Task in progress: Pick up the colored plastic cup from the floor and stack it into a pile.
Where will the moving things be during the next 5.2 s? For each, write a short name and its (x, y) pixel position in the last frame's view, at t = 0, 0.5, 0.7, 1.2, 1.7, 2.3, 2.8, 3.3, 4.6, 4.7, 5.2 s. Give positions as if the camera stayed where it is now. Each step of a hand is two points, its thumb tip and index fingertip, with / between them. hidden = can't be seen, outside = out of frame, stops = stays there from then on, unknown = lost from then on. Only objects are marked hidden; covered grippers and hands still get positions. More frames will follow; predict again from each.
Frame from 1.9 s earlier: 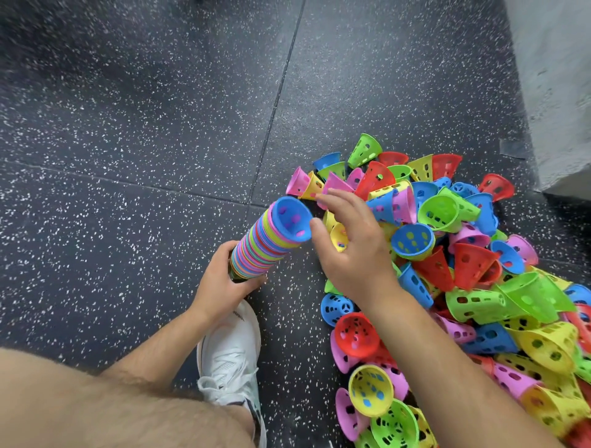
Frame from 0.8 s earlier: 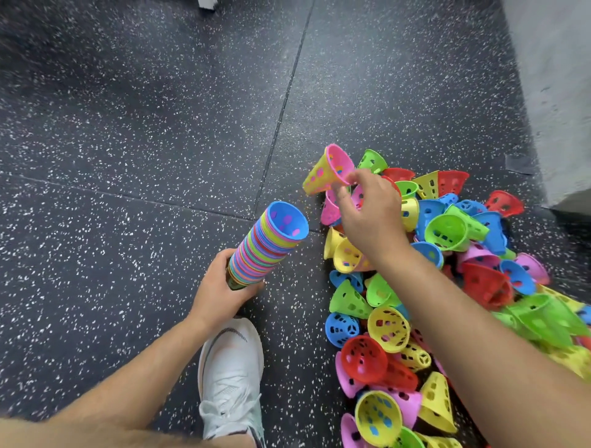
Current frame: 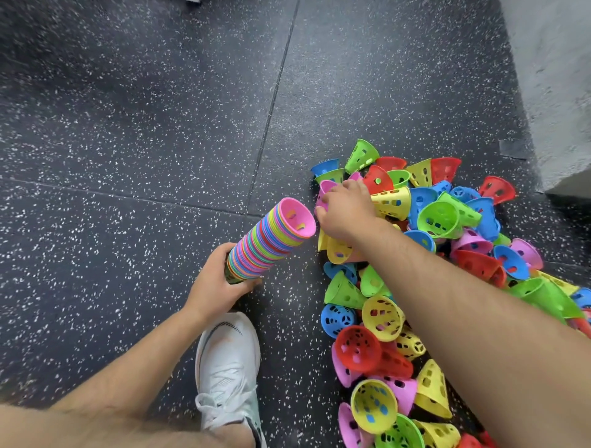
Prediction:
tall stack of multicolored cups: (270, 240) (266, 238) (265, 240) (271, 241) (270, 243) (271, 242) (271, 244) (302, 246) (324, 256) stops
pink plastic cup: (327, 193) (326, 185) (304, 213) (301, 220) (301, 222) hidden hidden hidden hidden hidden hidden
nested purple and blue cups: (368, 214) (368, 214) (368, 214) (356, 218) (357, 209) (303, 224) (306, 226) hidden hidden hidden hidden
nested yellow and pink cups: (340, 250) (340, 250) (340, 250) (340, 250) (340, 250) (340, 247) (327, 194) (338, 224) hidden hidden hidden
nested blue and yellow cups: (419, 243) (419, 243) (419, 243) (419, 243) (419, 243) (419, 243) (419, 243) (411, 249) (362, 235) stops
green plastic cup: (374, 283) (374, 283) (374, 283) (374, 283) (374, 283) (374, 283) (374, 283) (374, 283) (374, 283) (377, 282) (426, 251)
left hand: (258, 281)/(244, 253) (258, 280)/(242, 251) (258, 282)/(242, 252) (260, 284)/(244, 254) (259, 284)/(245, 255) (258, 284)/(244, 255) (258, 285)/(245, 254) (283, 290)/(273, 258) (302, 301)/(290, 266) stops
right hand: (319, 205)/(326, 203) (345, 195)/(347, 171) (315, 215)/(316, 195) (352, 220)/(367, 218) (337, 213)/(368, 200) (340, 261)/(346, 250) (336, 208)/(338, 211) (409, 269)/(405, 252) (396, 273)/(390, 260) (382, 285)/(379, 269) (406, 260)/(435, 250)

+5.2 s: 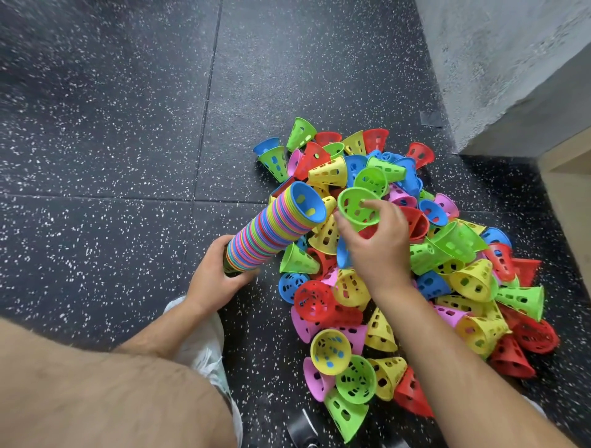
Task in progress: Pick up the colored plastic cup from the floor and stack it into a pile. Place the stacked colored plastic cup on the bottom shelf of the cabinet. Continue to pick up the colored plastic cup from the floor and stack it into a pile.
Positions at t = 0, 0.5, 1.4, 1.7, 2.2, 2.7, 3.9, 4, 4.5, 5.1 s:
tall stack of multicolored cups: (273, 228) (273, 230) (279, 237) (277, 234) (278, 237) (357, 161) (573, 260) (564, 263) (557, 276) (573, 289)
green plastic cup: (358, 207) (310, 205) (321, 217) (317, 213) hidden hidden hidden hidden hidden hidden
blue plastic cup: (344, 252) (347, 250) (352, 248) (378, 214) (324, 217) (525, 102) hidden hidden hidden hidden
left hand: (256, 272)/(240, 240) (258, 271)/(243, 240) (261, 276)/(246, 243) (260, 275)/(244, 243) (260, 275)/(244, 244) (328, 211)/(318, 158) outside outside outside outside
right hand: (339, 214)/(364, 203) (293, 227)/(324, 189) (361, 249)/(354, 241) (351, 218)/(382, 210) (311, 221)/(324, 200) (480, 128)/(469, 74) (558, 294)/(574, 294) (552, 290)/(568, 295) (552, 302)/(579, 309) outside

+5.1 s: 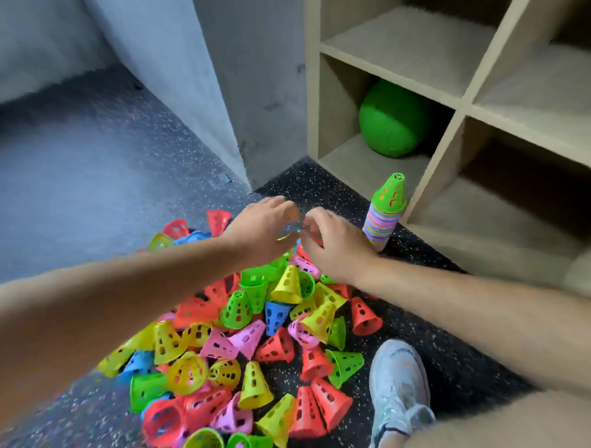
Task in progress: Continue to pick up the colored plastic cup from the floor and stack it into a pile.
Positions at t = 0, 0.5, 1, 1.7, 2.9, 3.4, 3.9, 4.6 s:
yellow plastic cup: (76, 369) (76, 369) (92, 360) (105, 362) (71, 431) (79, 425) (64, 426) (64, 421)
yellow plastic cup: (110, 343) (110, 343) (119, 338) (111, 345) (80, 423) (88, 418) hidden hidden
green plastic cup: (148, 390) (148, 390) (148, 390) (148, 390) (139, 398) (100, 376) (91, 403) (92, 400)
blue plastic cup: (137, 366) (137, 366) (137, 366) (137, 366) (137, 366) (137, 366) (113, 370) (105, 356)
left hand: (297, 235)/(293, 221) (83, 322)/(76, 297) (105, 382)/(102, 361) (112, 382)/(96, 357) (90, 441)/(73, 403) (101, 431)/(72, 401) (91, 422)/(61, 396) (93, 426)/(64, 396)
right hand: (303, 233)/(306, 225) (95, 323)/(104, 299) (125, 371)/(125, 356) (98, 373)/(116, 333) (123, 402)/(112, 395) (91, 383)/(95, 378) (94, 391)/(92, 383) (62, 392)/(83, 358)

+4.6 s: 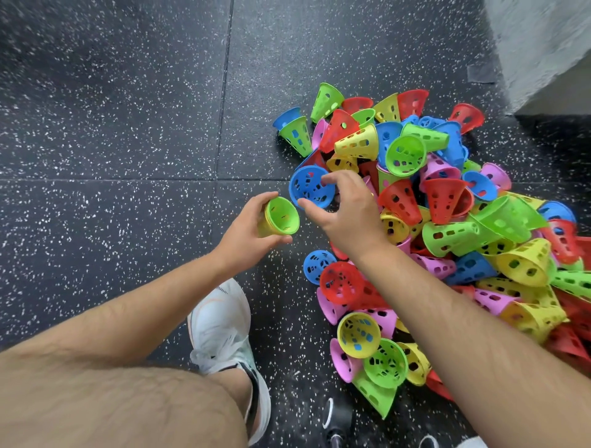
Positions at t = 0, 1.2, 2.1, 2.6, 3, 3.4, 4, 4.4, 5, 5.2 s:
yellow plastic cup: (272, 219) (284, 253) (281, 249) (269, 246) (277, 246) (283, 245) (285, 259) (289, 261) (282, 257) (276, 250)
blue plastic cup: (311, 188) (302, 250) hidden hidden hidden hidden hidden hidden hidden hidden
red plastic cup: (342, 283) (332, 285) (300, 245) (287, 242) (295, 238) hidden hidden hidden hidden hidden
blue plastic cup: (319, 266) (319, 266) (318, 268) (315, 252) (319, 226) (305, 232) (306, 257) (309, 258) (302, 250) (295, 236)
pink plastic cup: (331, 307) (331, 307) (331, 307) (331, 307) (331, 307) (331, 307) (329, 295) (321, 296) (320, 273) (336, 249)
left hand: (290, 241)/(276, 197) (301, 275)/(301, 229) (299, 268)/(297, 224) (286, 264)/(280, 223) (301, 262)/(294, 219) (303, 262)/(301, 218) (294, 282)/(303, 240) (302, 284)/(308, 241) (300, 278)/(301, 235) (296, 265)/(292, 227)
right hand: (303, 200)/(325, 182) (326, 302)/(329, 257) (317, 286)/(320, 274) (322, 266)/(330, 241) (312, 247)/(331, 206) (299, 262)/(324, 232) (324, 293)/(328, 286) (328, 304)/(316, 300) (341, 292)/(334, 284) (345, 269)/(350, 266)

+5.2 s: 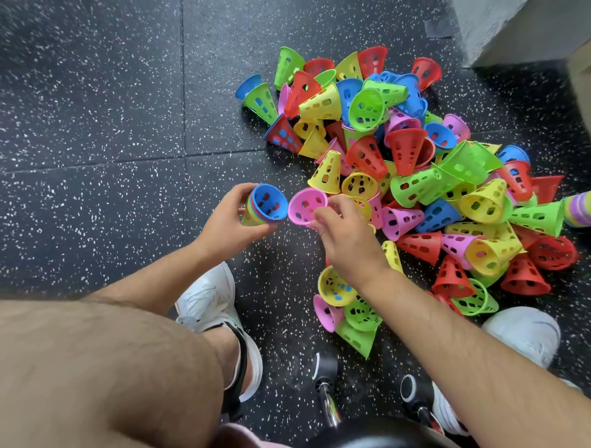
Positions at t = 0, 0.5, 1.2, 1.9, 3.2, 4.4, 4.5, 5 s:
yellow plastic cup: (249, 214) (272, 216) (282, 227) (278, 226) (283, 254) (301, 263) (301, 262) (298, 257)
pink plastic cup: (307, 207) (297, 199) (299, 214) (299, 215) hidden hidden hidden hidden
yellow plastic cup: (360, 210) (360, 210) (360, 210) (354, 196) (305, 254) hidden hidden hidden
nested yellow and blue cups: (337, 285) (337, 285) (337, 285) (337, 285) (342, 276) (328, 265) (328, 265) (325, 258)
left hand: (271, 227)/(263, 191) (297, 229)/(283, 191) (310, 245)/(294, 194) (301, 242)/(295, 192) (299, 279)/(306, 235) (321, 292)/(327, 243) (322, 291)/(327, 243) (318, 284)/(324, 241)
right hand: (316, 223)/(321, 220) (307, 219)/(307, 218) (309, 228)/(312, 206) (336, 204)/(370, 179) (324, 288)/(352, 255) (359, 264)/(380, 273) (357, 263)/(376, 272) (374, 265)/(372, 251)

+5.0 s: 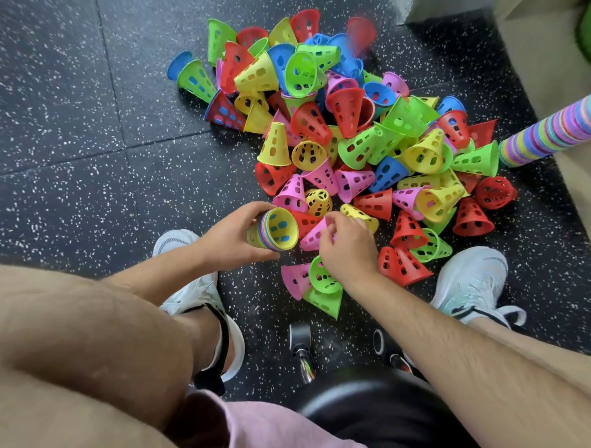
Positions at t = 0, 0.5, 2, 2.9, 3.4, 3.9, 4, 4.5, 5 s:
yellow plastic cup: (254, 233) (254, 217) (234, 237) (234, 232) (256, 234) (263, 239) (261, 236) (260, 235) (263, 249)
pink plastic cup: (315, 236) (277, 196) hidden hidden hidden hidden hidden hidden hidden
red plastic cup: (306, 222) (306, 222) (259, 232) (259, 225) hidden hidden hidden hidden hidden
pink plastic cup: (295, 280) (295, 280) (295, 280) (305, 208) (284, 230) (290, 235) (288, 231) (286, 230) hidden
green plastic cup: (324, 274) (324, 274) (324, 274) (324, 274) (324, 274) (333, 247) (339, 226) (313, 207) (295, 255)
green plastic cup: (325, 300) (325, 300) (325, 300) (325, 300) (325, 300) (325, 300) (325, 300) (325, 300) (322, 269)
left hand: (278, 255)/(278, 213) (281, 236)/(270, 196) (253, 256)/(255, 213) (256, 252)/(257, 210) (277, 257)/(280, 213) (283, 261)/(286, 219) (283, 259)/(283, 217) (285, 257)/(282, 214) (277, 273)/(285, 229)
right hand: (329, 228)/(326, 215) (290, 212)/(287, 199) (287, 243)/(296, 236) (304, 230)/(311, 229) (328, 238)/(347, 242) (325, 249)/(327, 243) (330, 234)/(332, 231) (315, 215)/(316, 208) (331, 270)/(350, 271)

